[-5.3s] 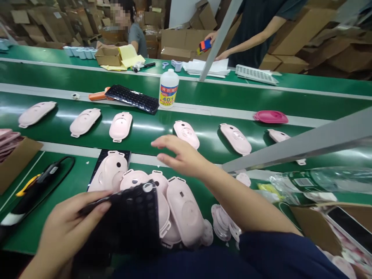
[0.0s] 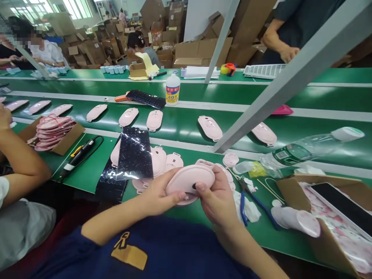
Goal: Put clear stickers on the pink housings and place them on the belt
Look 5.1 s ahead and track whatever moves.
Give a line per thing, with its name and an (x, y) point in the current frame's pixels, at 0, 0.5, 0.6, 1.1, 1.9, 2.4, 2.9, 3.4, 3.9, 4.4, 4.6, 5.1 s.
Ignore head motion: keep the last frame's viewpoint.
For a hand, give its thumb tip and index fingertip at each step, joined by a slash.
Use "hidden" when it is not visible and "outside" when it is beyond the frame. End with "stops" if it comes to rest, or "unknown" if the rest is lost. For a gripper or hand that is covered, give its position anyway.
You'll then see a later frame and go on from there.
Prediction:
black sticker sheet: (135, 153) (135, 153) (135, 153) (135, 153) (135, 153) (135, 153) (135, 153) (147, 151) (146, 151) (143, 138) (151, 137) (152, 153)
pale pink housing: (190, 183) (182, 189) (184, 192) (154, 177) (171, 169) (172, 163) (180, 152) (193, 127) (196, 124) stops
small round patterned disc: hidden hidden hidden (229, 172) (180, 162) (178, 160) (183, 153) (194, 124) (197, 123) stops
left hand: (188, 201)/(188, 171) (180, 194)/(178, 172) (183, 197)/(182, 177) (150, 161)/(149, 156) (167, 158)/(171, 155) (171, 151)/(176, 151) (177, 140)/(179, 141) (147, 155)/(138, 142) (144, 162)/(137, 146) (140, 141)/(134, 131) (149, 150)/(147, 139) (150, 157)/(154, 150)
right hand: (194, 182)/(200, 165) (183, 194)/(187, 170) (185, 193)/(191, 173) (226, 173)/(222, 165) (190, 172)/(181, 165) (173, 194)/(173, 167) (191, 173)/(197, 145) (194, 129)/(196, 125) (162, 150)/(165, 141) (165, 146)/(164, 126) (171, 141)/(169, 120) (173, 144)/(171, 147)

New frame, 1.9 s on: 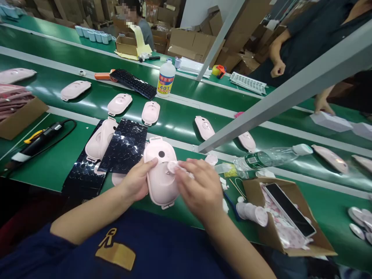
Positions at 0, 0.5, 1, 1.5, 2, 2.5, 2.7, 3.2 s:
black sticker sheet: (125, 146) (125, 146) (125, 146) (133, 148) (132, 148) (135, 139) (147, 141) (150, 165)
pale pink housing: (161, 172) (164, 166) (174, 155) (183, 124) (187, 123) stops
small round patterned disc: (173, 167) (171, 163) (178, 156) (184, 122) (188, 121) stops
left hand: (158, 159)/(161, 155) (163, 152)/(168, 152) (171, 141)/(171, 140) (133, 151)/(123, 135) (128, 159)/(121, 139) (128, 137)/(120, 123) (139, 149)/(137, 135) (141, 160)/(148, 153)
right hand: (181, 177)/(173, 168) (161, 199)/(163, 168) (184, 178)/(190, 148) (183, 127)/(185, 123) (150, 146)/(154, 137) (157, 146)/(160, 123) (167, 142)/(170, 119) (173, 149)/(170, 152)

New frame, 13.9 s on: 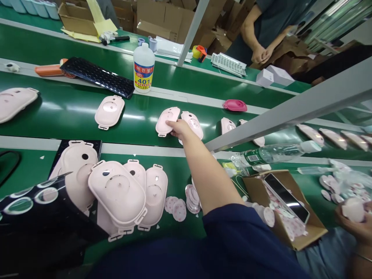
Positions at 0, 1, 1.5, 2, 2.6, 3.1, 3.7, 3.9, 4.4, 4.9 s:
black sticker sheet: hidden hidden hidden hidden outside outside outside outside outside (150, 260)
pale pink housing: (167, 122) (109, 199) stops
pale pink housing: (109, 112) (109, 112) (116, 115) (136, 216) (144, 228) (144, 228) (144, 228) (144, 228) (144, 228) (140, 207)
right hand: (166, 122)/(171, 120) (151, 154)/(158, 154) (116, 116)/(121, 116) (147, 203)/(146, 190) (168, 193)/(161, 181) unknown

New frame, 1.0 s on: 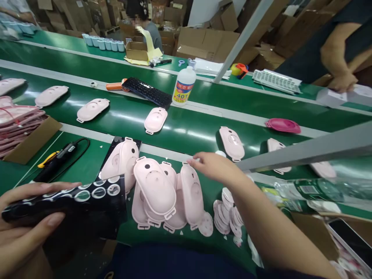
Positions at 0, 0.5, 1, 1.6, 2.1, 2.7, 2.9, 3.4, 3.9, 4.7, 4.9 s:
black sticker sheet: hidden hidden hidden outside outside (140, 273) (152, 265) outside (179, 251) (177, 241) (177, 240)
pale pink housing: (156, 120) (157, 121) (175, 204) (181, 216) (181, 216) (181, 216) (181, 216) (181, 216) (174, 200) (175, 198) (175, 197)
right hand: (185, 158)/(190, 161) (157, 121)/(160, 123) (180, 200)/(178, 189) (199, 198)/(192, 185) unknown

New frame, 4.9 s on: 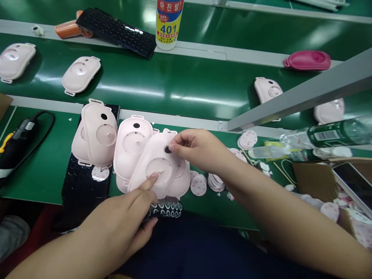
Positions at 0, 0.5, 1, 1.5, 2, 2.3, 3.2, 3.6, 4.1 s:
black sticker sheet: (159, 210) (158, 210) (159, 211) (157, 212) (150, 224) (148, 225) (141, 224) (129, 214) (134, 201)
pale pink housing: (155, 165) (155, 165) (154, 166) (160, 166) (157, 173) (157, 171) (149, 180) (191, 91) (185, 96)
small round patterned disc: (198, 184) (198, 184) (198, 184) (198, 184) (192, 181) (158, 170) (149, 193) (191, 87) (188, 90)
left hand: (148, 212)/(155, 206) (147, 211)/(155, 207) (148, 212)/(154, 205) (146, 217)/(149, 204) (137, 228)/(141, 218) (135, 227)/(140, 219) (128, 228)/(137, 215) (115, 215)/(123, 200) (123, 200)/(127, 180)
right hand: (170, 148)/(172, 153) (170, 149)/(171, 154) (169, 146)/(169, 140) (202, 195)/(199, 187) (201, 191)/(189, 189) (164, 191)/(152, 180) (162, 179)/(160, 160) (208, 77)/(207, 78) (196, 151)/(194, 144)

